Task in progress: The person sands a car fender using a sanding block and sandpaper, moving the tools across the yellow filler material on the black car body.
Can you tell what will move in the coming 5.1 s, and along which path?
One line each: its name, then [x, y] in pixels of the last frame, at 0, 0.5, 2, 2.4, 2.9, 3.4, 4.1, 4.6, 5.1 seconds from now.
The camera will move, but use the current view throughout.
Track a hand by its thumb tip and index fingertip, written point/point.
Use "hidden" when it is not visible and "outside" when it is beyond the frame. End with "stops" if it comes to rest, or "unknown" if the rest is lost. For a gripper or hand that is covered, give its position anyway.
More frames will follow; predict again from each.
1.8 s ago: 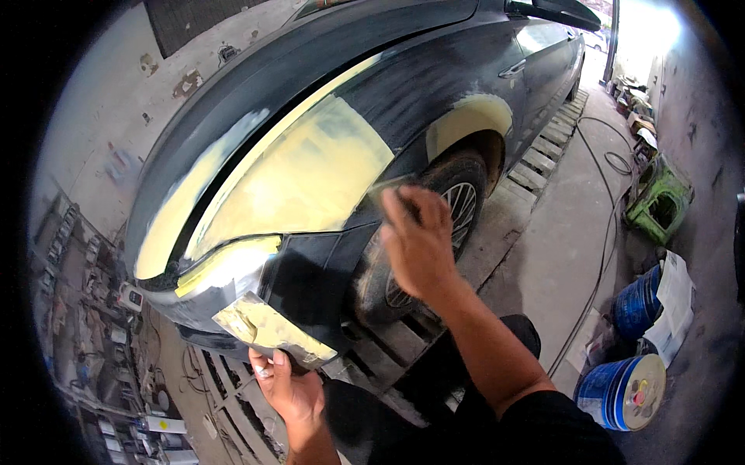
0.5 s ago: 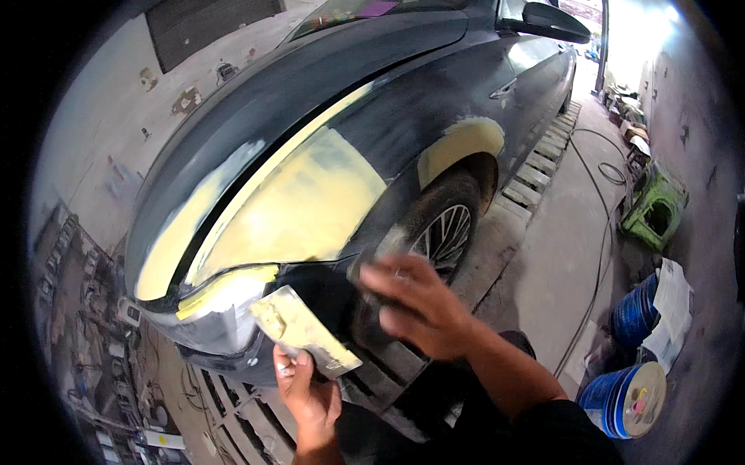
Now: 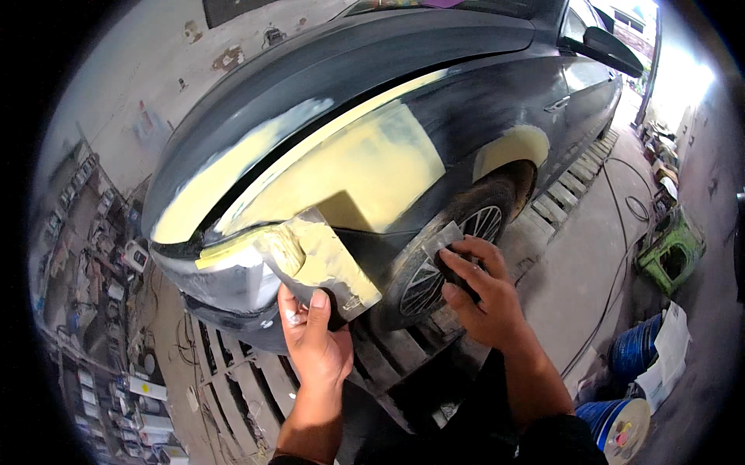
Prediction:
wide metal plate with yellow filler: [319, 267] [304, 267] [312, 287] [310, 287] [337, 271] [295, 279] [298, 284] [296, 285] [327, 299]
small dark scraper: [452, 256] [409, 262] [428, 130] [456, 162] [439, 223] [456, 128] [445, 177] [453, 175] [363, 321]
left hand: [321, 294]/[301, 262] [311, 294]/[293, 268] [311, 308]/[299, 287] [307, 307]/[295, 285] [332, 296]/[320, 266] [299, 300]/[283, 276] [297, 302]/[282, 280] [296, 300]/[284, 280] [330, 328]/[317, 294]
right hand: [447, 291]/[442, 257] [419, 302]/[407, 272] [446, 150]/[433, 127] [464, 190]/[450, 162] [449, 282]/[437, 238] [455, 170]/[448, 130] [448, 209]/[440, 175] [452, 200]/[454, 167] [392, 358]/[371, 327]

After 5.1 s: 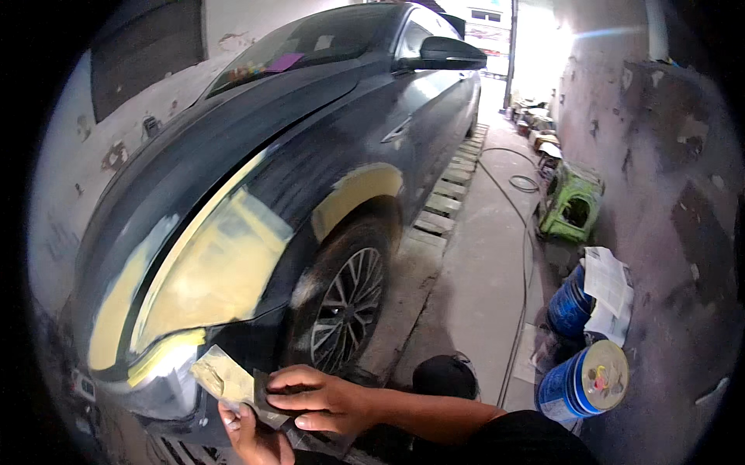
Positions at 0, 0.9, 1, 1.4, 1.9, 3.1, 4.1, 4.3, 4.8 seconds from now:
wide metal plate with yellow filler: [236, 385] [284, 384] [280, 383] [227, 382] [273, 392] [264, 400] [204, 386] [211, 387] [237, 403]
small dark scraper: [268, 395] [348, 404] [333, 365] [322, 389] [307, 389] [282, 363] [426, 330] [458, 327] [347, 303]
left hand: [248, 408]/[227, 382] [276, 400]/[270, 377] [274, 401]/[265, 377] [248, 414]/[222, 383] [285, 416]/[272, 386] [264, 419]/[253, 400] [200, 402]/[185, 386] [203, 403]/[193, 387] [237, 414]/[221, 402]
right hand: [307, 419]/[276, 398] [332, 391]/[324, 386] [332, 364]/[322, 359] [333, 388]/[332, 371] [306, 382]/[303, 360] [309, 393]/[282, 383] [429, 342]/[429, 307] [456, 339]/[459, 303] [358, 325]/[350, 288]

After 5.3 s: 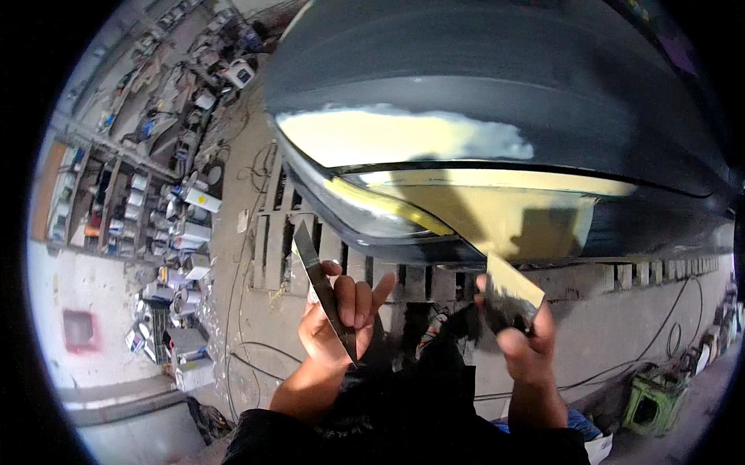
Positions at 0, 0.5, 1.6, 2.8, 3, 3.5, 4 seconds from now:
wide metal plate with yellow filler: [325, 291] [313, 333] [293, 257] [304, 227] stops
small dark scraper: [511, 298] [377, 250] [411, 232] [383, 204] [379, 205] [372, 200] [368, 199]
left hand: [322, 299]/[337, 264] [298, 348]/[306, 306] [281, 267]/[284, 249] [291, 234]/[297, 218] stops
right hand: [500, 332]/[498, 278] [354, 296]/[382, 224] [402, 270]/[400, 222] [377, 239]/[376, 200] [374, 236]/[373, 198] [366, 233]/[365, 197] [363, 229]/[362, 195]

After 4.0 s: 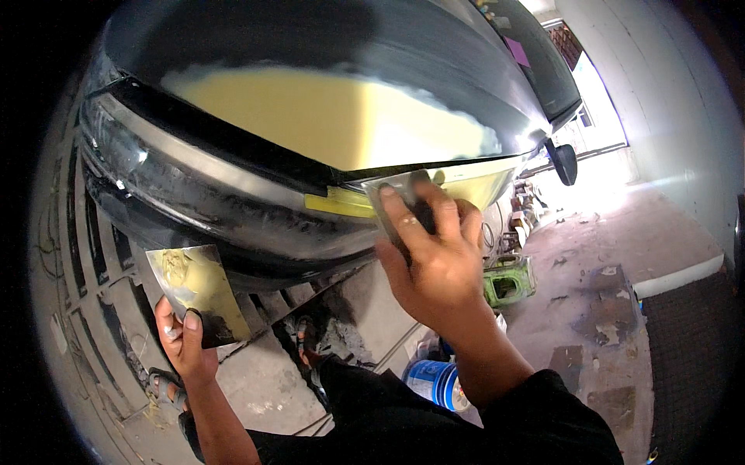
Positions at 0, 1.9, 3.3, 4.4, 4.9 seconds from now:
wide metal plate with yellow filler: [197, 294] [195, 294] [234, 321] [226, 317] [226, 313]
small dark scraper: [398, 203] [408, 205] [392, 204] [420, 201] [411, 202]
left hand: [189, 318]/[177, 285] [185, 320]/[173, 286] [227, 345]/[214, 322] [216, 341]/[207, 310] [217, 339]/[205, 306]
right hand: [391, 244]/[389, 200] [404, 249]/[397, 205] [385, 245]/[377, 200] [410, 240]/[412, 195] [403, 239]/[405, 192]

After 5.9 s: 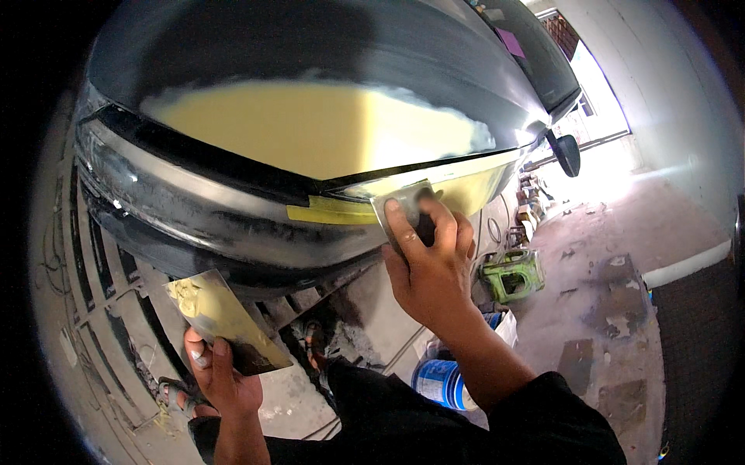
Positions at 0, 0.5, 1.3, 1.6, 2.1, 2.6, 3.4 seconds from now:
wide metal plate with yellow filler: [226, 323] [224, 322] [274, 343] [319, 367] [395, 368] [290, 369] [278, 377]
small dark scraper: [404, 213] [403, 216] [375, 375] [430, 302] [467, 261] [422, 202] [411, 199]
left hand: [216, 344]/[210, 321] [215, 345]/[203, 318] [274, 377]/[256, 347] [337, 408]/[294, 387] [421, 396]/[393, 393] [289, 389]/[274, 375] [280, 395]/[263, 379]
right hand: [395, 251]/[392, 209] [397, 253]/[392, 212] [391, 403]/[362, 365] [434, 350]/[434, 312] [472, 296]/[469, 264] [417, 239]/[414, 197] [403, 238]/[403, 192]

